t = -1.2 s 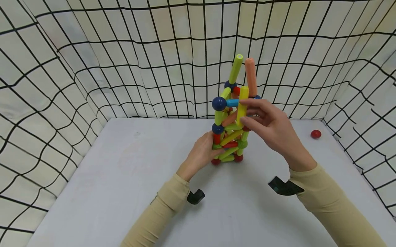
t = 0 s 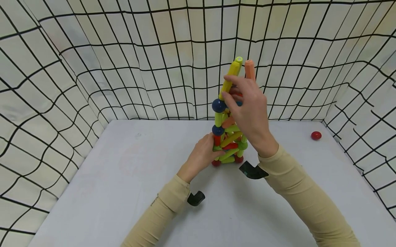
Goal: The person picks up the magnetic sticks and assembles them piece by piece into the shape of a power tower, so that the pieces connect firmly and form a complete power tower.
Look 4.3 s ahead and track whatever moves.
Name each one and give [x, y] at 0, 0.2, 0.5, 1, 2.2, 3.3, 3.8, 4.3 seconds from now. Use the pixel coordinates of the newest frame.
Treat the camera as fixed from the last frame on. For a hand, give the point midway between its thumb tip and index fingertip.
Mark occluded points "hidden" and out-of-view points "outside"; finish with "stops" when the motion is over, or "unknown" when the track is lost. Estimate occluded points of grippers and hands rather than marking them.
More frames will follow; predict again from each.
red magnetic ball: [316, 136] [316, 136] [316, 136] hidden [311, 136] [281, 90] [255, 43] [244, 53]
right hand: [216, 87] [216, 87] [218, 89] [289, 96] [305, 134] [272, 88] [251, 42] [237, 50]

